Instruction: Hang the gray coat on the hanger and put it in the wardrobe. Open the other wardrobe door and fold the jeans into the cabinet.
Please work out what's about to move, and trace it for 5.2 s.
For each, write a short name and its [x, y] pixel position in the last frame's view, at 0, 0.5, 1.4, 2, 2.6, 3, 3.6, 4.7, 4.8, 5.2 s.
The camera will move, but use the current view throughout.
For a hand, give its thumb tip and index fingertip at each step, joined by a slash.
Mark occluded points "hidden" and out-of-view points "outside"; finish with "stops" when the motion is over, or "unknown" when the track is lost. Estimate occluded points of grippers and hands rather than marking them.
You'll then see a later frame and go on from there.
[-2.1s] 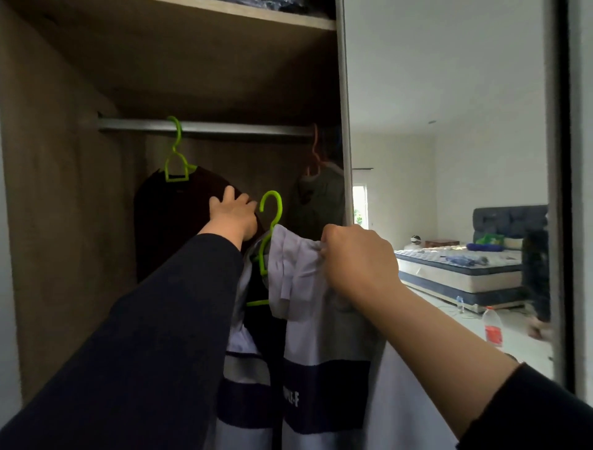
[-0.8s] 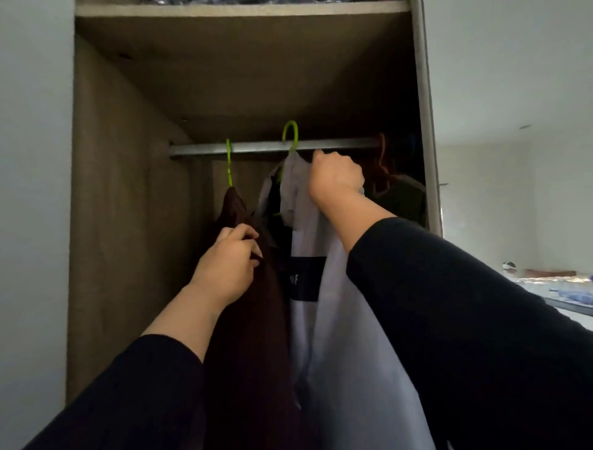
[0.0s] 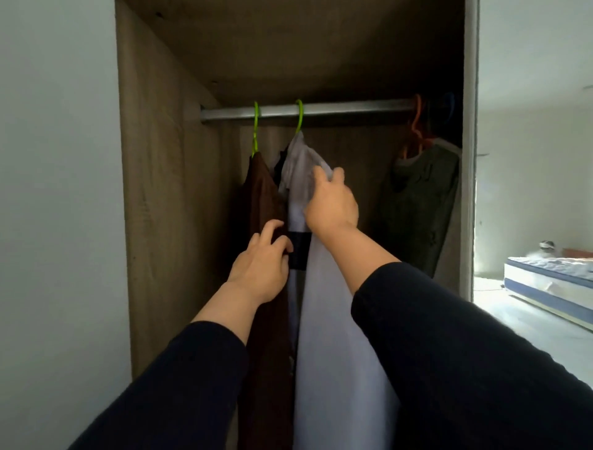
gray coat on green hanger: [329, 311] [301, 347] [296, 301] [296, 301] [296, 301] hidden hidden hidden hidden hidden
dark brown jacket on green hanger: [266, 311] [203, 330] [203, 330] [203, 330] [203, 330] hidden hidden hidden hidden hidden
white left wardrobe door: [60, 223] [60, 223] [60, 223] outside outside [284, 405] [290, 385] outside stops
left hand: [286, 253]/[290, 245] [248, 377]/[257, 339] unknown
right hand: [316, 203]/[314, 168] [307, 355]/[301, 294] unknown

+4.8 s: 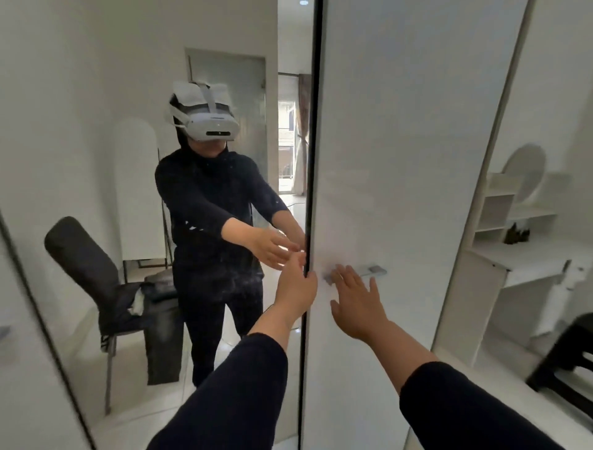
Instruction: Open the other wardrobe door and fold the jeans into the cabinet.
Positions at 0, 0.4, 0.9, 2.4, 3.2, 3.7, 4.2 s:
white right wardrobe door: [403, 204] [415, 203] [451, 232] outside outside hidden hidden
left hand: [314, 269]/[310, 253] [314, 254]/[309, 248] [357, 283]/[353, 281] outside unknown
right hand: [333, 296]/[333, 266] [328, 279]/[334, 280] [371, 313]/[375, 315] outside outside unknown

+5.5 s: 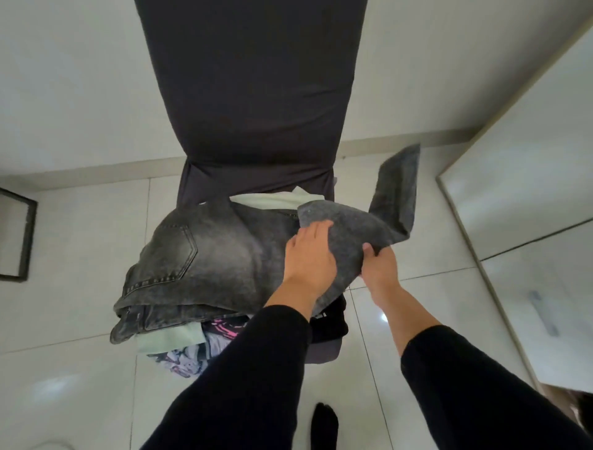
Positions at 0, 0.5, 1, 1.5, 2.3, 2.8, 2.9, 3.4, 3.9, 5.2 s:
dark gray jeans: [250, 260] [249, 257] [283, 256] [268, 254] [141, 163] outside outside outside outside [48, 231]
left hand: [327, 246]/[331, 216] [311, 237]/[315, 215] [311, 199]/[305, 202] [325, 214]/[314, 206] outside/[58, 17] unknown
right hand: [366, 243]/[369, 239] [354, 280]/[350, 278] [375, 274]/[391, 279] [348, 291]/[343, 295] [233, 99]/[237, 107] unknown

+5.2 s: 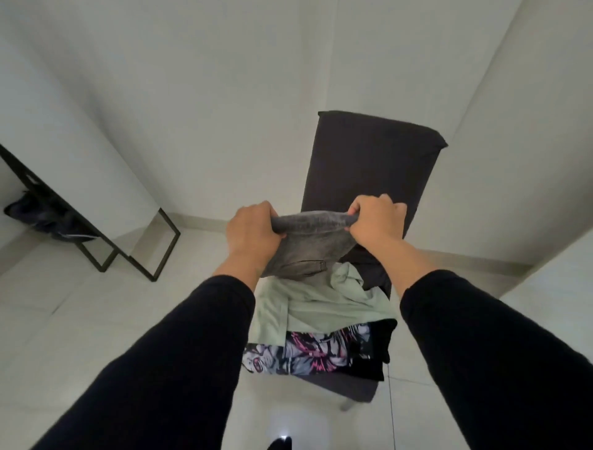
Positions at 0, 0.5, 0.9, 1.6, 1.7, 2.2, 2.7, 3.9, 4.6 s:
dark gray jeans: [310, 241] [326, 374] [315, 350] [300, 305] [297, 307] [300, 305] [347, 275] hidden hidden
left hand: [281, 227]/[275, 219] [295, 414]/[300, 381] [287, 384]/[287, 366] [274, 275]/[270, 267] [276, 279]/[270, 271] [280, 279]/[267, 297] [329, 236]/[320, 249] unknown
right hand: [350, 219]/[348, 214] [384, 401]/[364, 378] [359, 372]/[358, 363] [329, 275]/[336, 269] [329, 279]/[336, 274] [320, 279]/[328, 295] [383, 252]/[378, 263] unknown

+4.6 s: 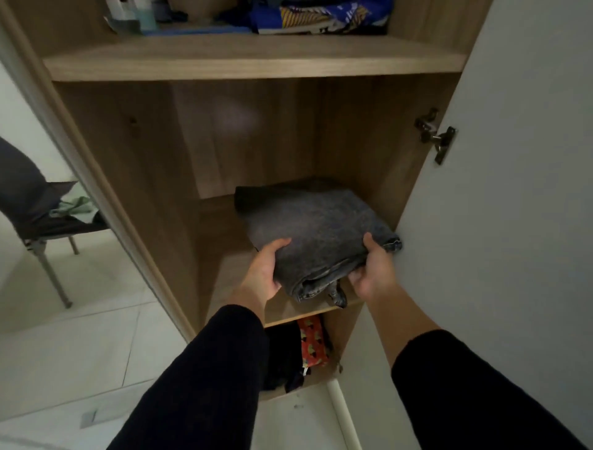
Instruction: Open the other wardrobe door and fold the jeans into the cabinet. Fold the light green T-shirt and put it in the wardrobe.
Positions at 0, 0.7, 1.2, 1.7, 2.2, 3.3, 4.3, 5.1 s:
dark gray jeans: [315, 232] [270, 271] [268, 254] [263, 224] [260, 220] [268, 252] hidden hidden
left hand: [294, 240]/[290, 246] [266, 294]/[257, 277] [269, 286]/[262, 264] [262, 241]/[255, 226] [257, 239]/[252, 225] [129, 445]/[92, 380] unknown
right hand: [360, 232]/[364, 240] [304, 296]/[324, 277] [294, 287]/[290, 264] [285, 242]/[281, 225] [286, 242]/[279, 223] [216, 367]/[196, 309] unknown

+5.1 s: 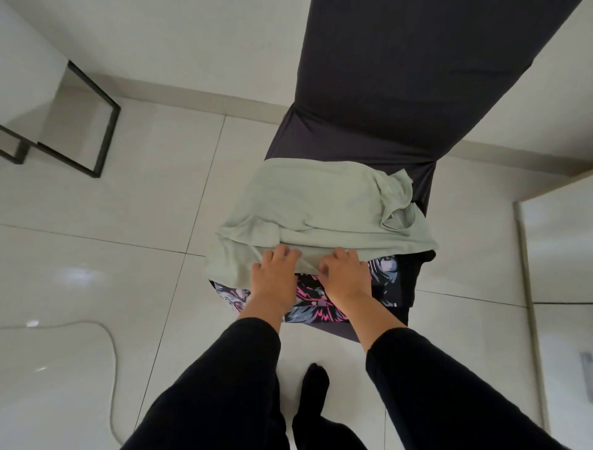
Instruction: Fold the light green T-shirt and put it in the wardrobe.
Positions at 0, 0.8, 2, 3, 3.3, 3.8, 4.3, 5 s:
light green printed T-shirt: [320, 213] [329, 186] [368, 120] outside outside outside [445, 46] [355, 213]
left hand: [288, 277]/[299, 248] [226, 208]/[224, 193] [244, 26]/outside outside outside unknown
right hand: [318, 269]/[320, 266] [404, 147]/[391, 144] [496, 110]/[474, 128] outside outside outside [584, 42]/[556, 10] [384, 283]/[401, 231]

